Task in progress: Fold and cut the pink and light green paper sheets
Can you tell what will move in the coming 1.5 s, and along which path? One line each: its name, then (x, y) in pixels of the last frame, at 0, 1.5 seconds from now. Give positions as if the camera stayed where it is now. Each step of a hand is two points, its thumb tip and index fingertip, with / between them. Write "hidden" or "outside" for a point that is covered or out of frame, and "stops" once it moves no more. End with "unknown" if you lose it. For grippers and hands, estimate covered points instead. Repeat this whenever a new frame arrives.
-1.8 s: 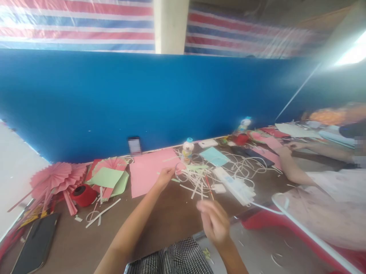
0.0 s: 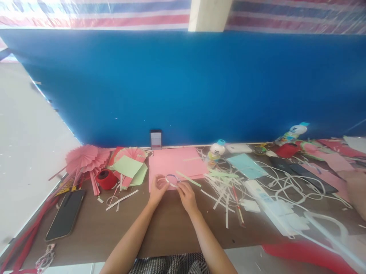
thin white tape roll: (171, 180) (181, 205)
left hand: (168, 183)/(164, 176) (182, 191)/(184, 195)
right hand: (179, 188)/(175, 184) (185, 203)/(184, 194)

